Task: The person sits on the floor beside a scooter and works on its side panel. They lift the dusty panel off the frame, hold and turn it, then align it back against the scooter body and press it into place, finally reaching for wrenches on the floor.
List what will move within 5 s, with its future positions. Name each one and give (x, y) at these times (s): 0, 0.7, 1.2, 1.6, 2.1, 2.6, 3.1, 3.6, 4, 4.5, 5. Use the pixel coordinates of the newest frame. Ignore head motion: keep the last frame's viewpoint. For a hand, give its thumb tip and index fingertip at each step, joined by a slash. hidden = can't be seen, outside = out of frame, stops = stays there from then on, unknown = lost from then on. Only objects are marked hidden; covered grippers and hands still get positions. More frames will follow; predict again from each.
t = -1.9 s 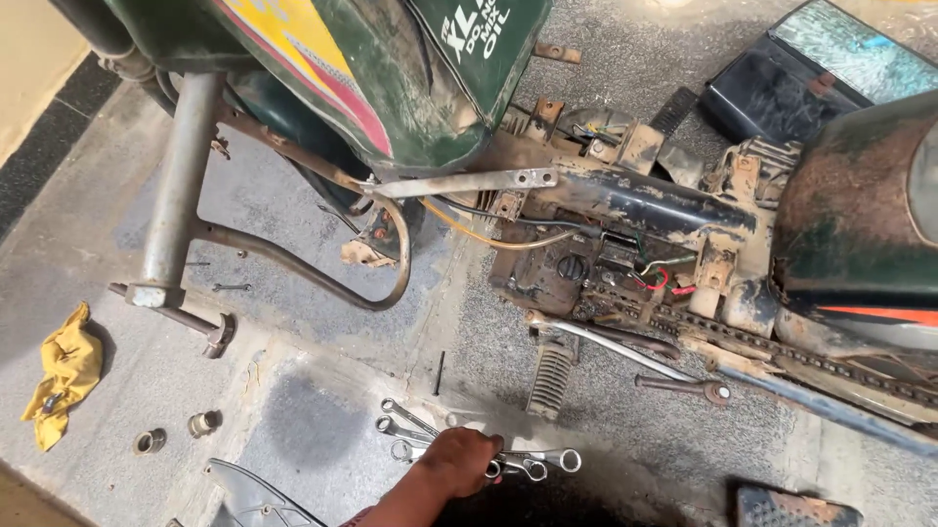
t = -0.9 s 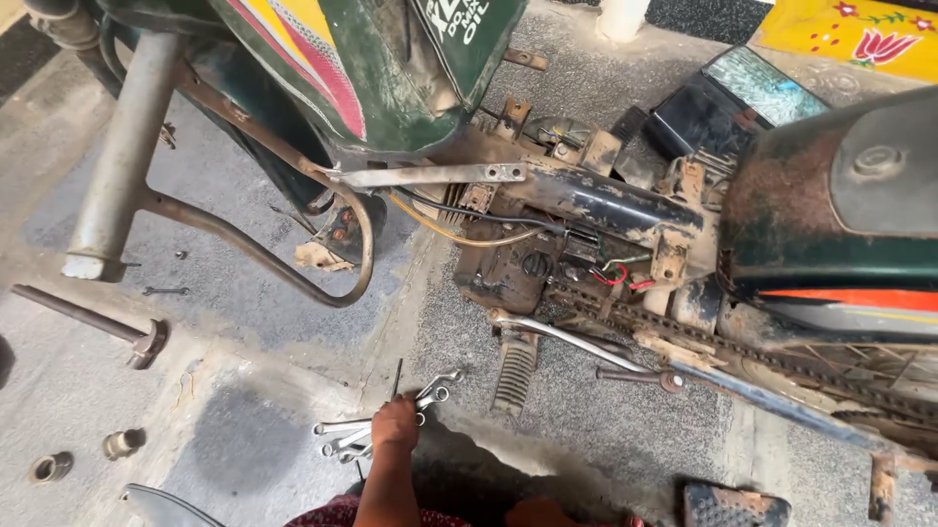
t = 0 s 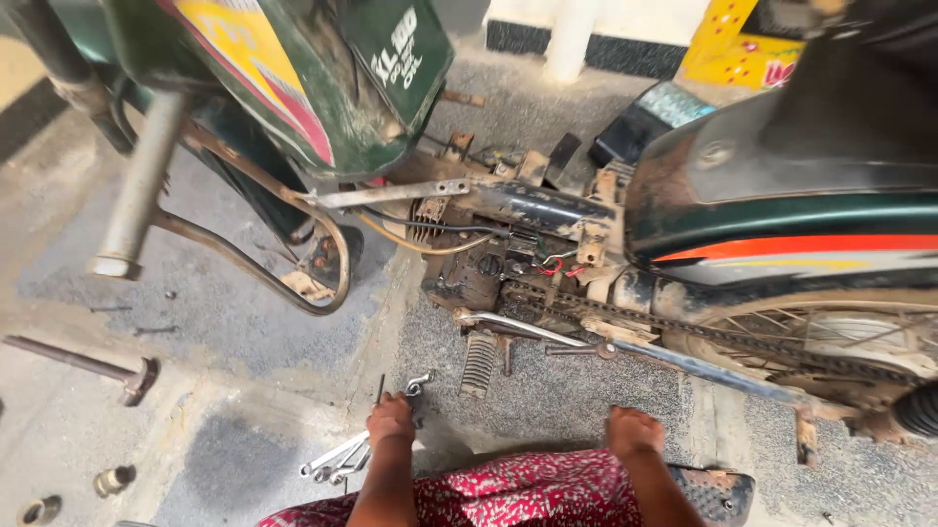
bunch of steel ring wrenches: (363, 436) (423, 414) stops
left hand: (401, 411)/(397, 399) (414, 373)/(405, 349) (337, 371)/(331, 336) (292, 407)/(306, 379) (366, 416)/(366, 399) unknown
right hand: (610, 419)/(621, 415) (805, 471)/(792, 444) outside/(657, 508) outside outside outside outside outside outside outside outside

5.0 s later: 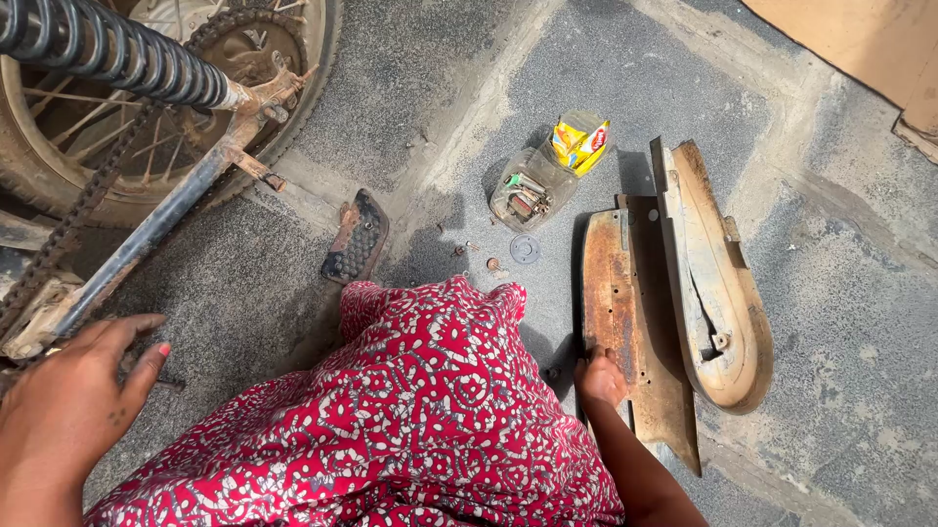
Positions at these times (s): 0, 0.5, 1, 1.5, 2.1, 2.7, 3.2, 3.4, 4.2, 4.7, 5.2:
dusty dark green XL Super side panel: (607, 340) (603, 345) (611, 355) (616, 352) (538, 256) outside outside outside outside outside outside
left hand: (158, 358)/(150, 324) (160, 362)/(151, 328) (138, 403)/(128, 374) (135, 417)/(120, 388) (118, 435)/(104, 402) outside outside outside outside outside outside
right hand: (580, 362)/(593, 358) (568, 350)/(596, 336) (584, 353)/(599, 352) (622, 360)/(633, 358) (565, 222)/(576, 220) (17, 148)/(8, 145) outside outside outside outside outside

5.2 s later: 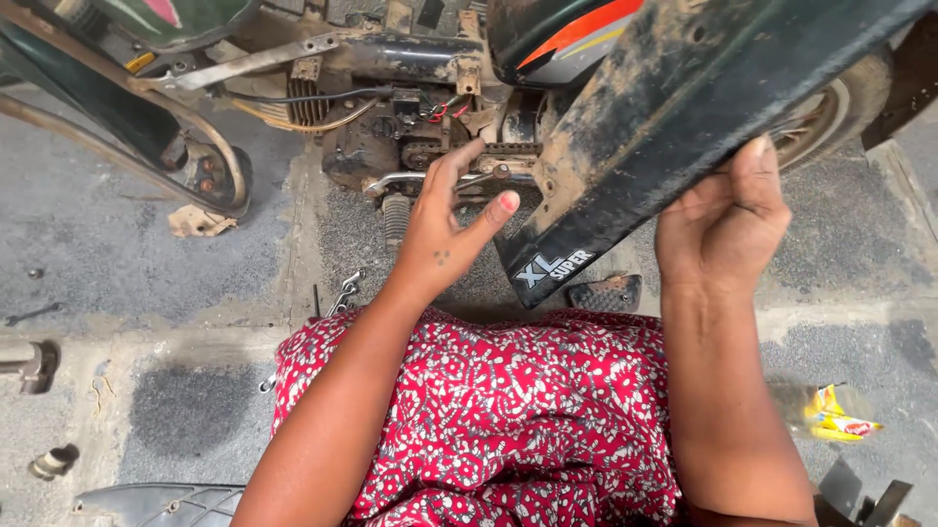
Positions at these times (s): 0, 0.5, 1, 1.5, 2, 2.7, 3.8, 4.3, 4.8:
dusty dark green XL Super side panel: (725, 95) (773, 111) (814, 148) (860, 160) (835, 169) (728, 171) (487, 230) (440, 198) (442, 193)
left hand: (512, 198)/(476, 140) (512, 205)/(492, 169) (538, 231)/(519, 191) (550, 227)/(545, 208) (550, 207)/(553, 197) (495, 192)/(501, 184) (248, 272)/(260, 265) (222, 199)/(232, 192) (223, 189)/(239, 184)
right hand: (758, 141)/(744, 105) (840, 159)/(821, 113) (883, 194)/(879, 141) (879, 205)/(879, 157) (857, 218)/(855, 167) (878, 261)/(847, 243) (648, 238)/(620, 247) (569, 207)/(550, 229) (566, 202)/(550, 228)

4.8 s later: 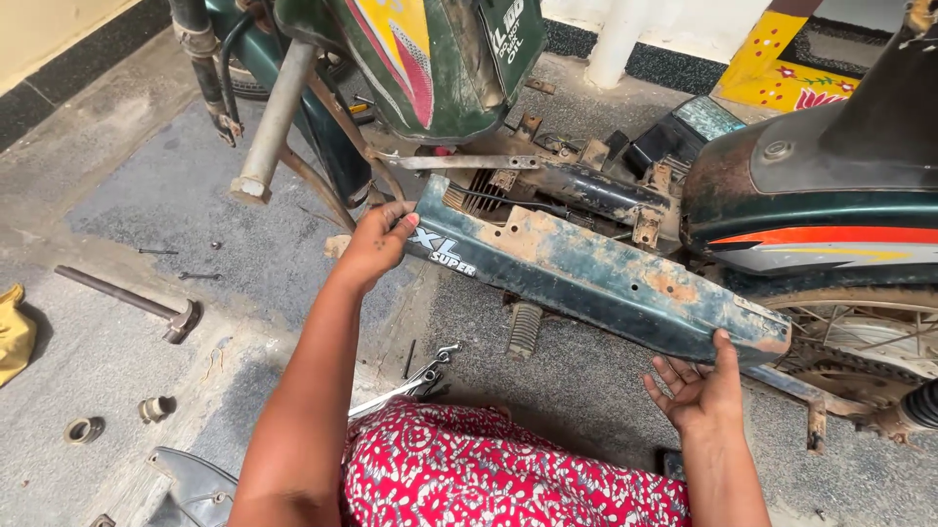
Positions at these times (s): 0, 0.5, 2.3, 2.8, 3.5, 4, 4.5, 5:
dusty dark green XL Super side panel: (598, 281) (655, 287) outside (827, 180) outside (628, 14) (579, 39) (575, 93)
left hand: (417, 218)/(427, 217) (444, 198)/(463, 222) (861, 478)/(902, 463) (577, 231)/(569, 189) (543, 209)/(528, 176) (556, 202)/(548, 172) stops
right hand: (721, 331)/(689, 349) (812, 351)/(769, 363) unknown

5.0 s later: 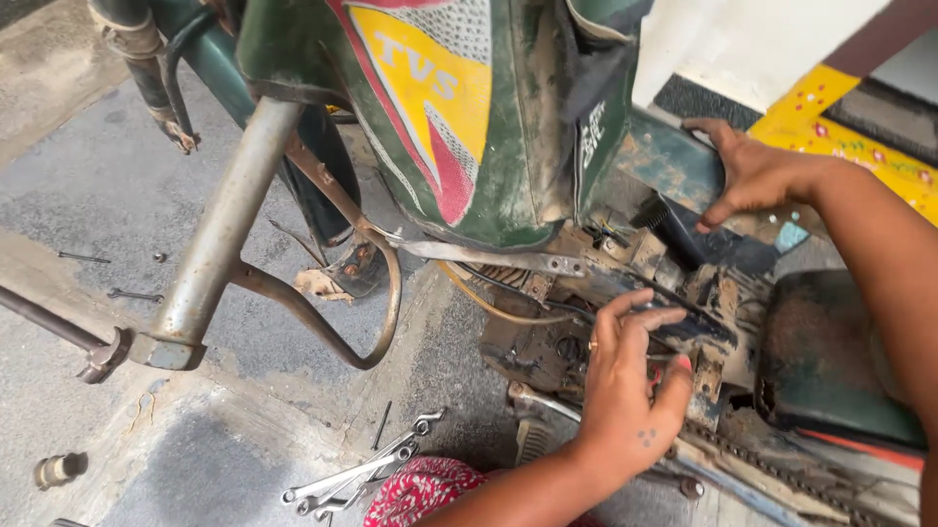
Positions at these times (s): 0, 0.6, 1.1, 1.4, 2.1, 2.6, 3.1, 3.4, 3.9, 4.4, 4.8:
dusty dark green XL Super side panel: (686, 164) (708, 183) (708, 170) (700, 164) (718, 188) (714, 208) (714, 214) (712, 220) (718, 225) stops
left hand: (679, 364)/(671, 313) (674, 361)/(667, 313) (666, 285)/(641, 243) (667, 180)/(658, 174) (658, 164)/(652, 158) (670, 172)/(657, 173) (672, 188)/(653, 189) (670, 198)/(640, 194) (719, 208)/(657, 162) (670, 199)/(662, 177) (672, 211)/(666, 182)
right hand: (699, 235)/(689, 127) (700, 238)/(693, 143) (703, 224)/(694, 132) (703, 216)/(692, 125) (709, 229)/(679, 141) (708, 248)/(683, 173) (716, 264)/(681, 180) (710, 269)/(681, 187) (713, 258)/(685, 178) (712, 259)/(688, 181) (692, 227)/(674, 170)

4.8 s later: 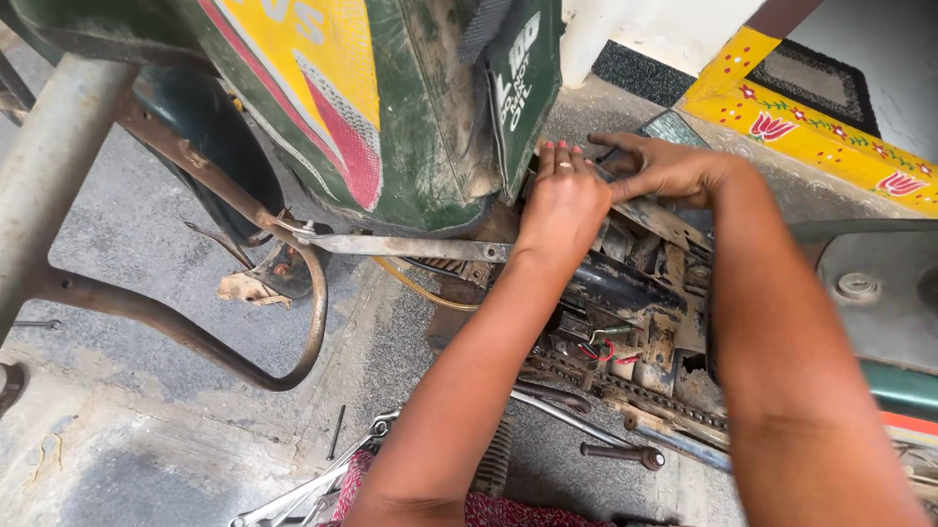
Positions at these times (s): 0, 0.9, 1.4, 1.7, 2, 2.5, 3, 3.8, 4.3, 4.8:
dusty dark green XL Super side panel: (630, 202) (617, 203) (613, 207) (614, 216) (605, 212) (605, 210) (626, 196) (636, 216) (629, 219) (627, 226)
left hand: (587, 187)/(580, 156) (575, 229)/(590, 183) (426, 293)/(433, 276) (486, 302)/(495, 283) (578, 280)/(592, 235) (560, 166)/(519, 166) (594, 161)/(561, 120) (636, 171)/(606, 150) (630, 186)/(587, 169) (625, 195)/(593, 171)
right hand: (607, 203)/(590, 143) (588, 156)/(585, 190) (586, 155)/(590, 186) (577, 180)/(587, 183) (580, 172)/(580, 187) (578, 144)/(582, 163) (614, 154)/(615, 186) (596, 152)/(605, 168) (563, 163)/(569, 187) (557, 166)/(576, 182)

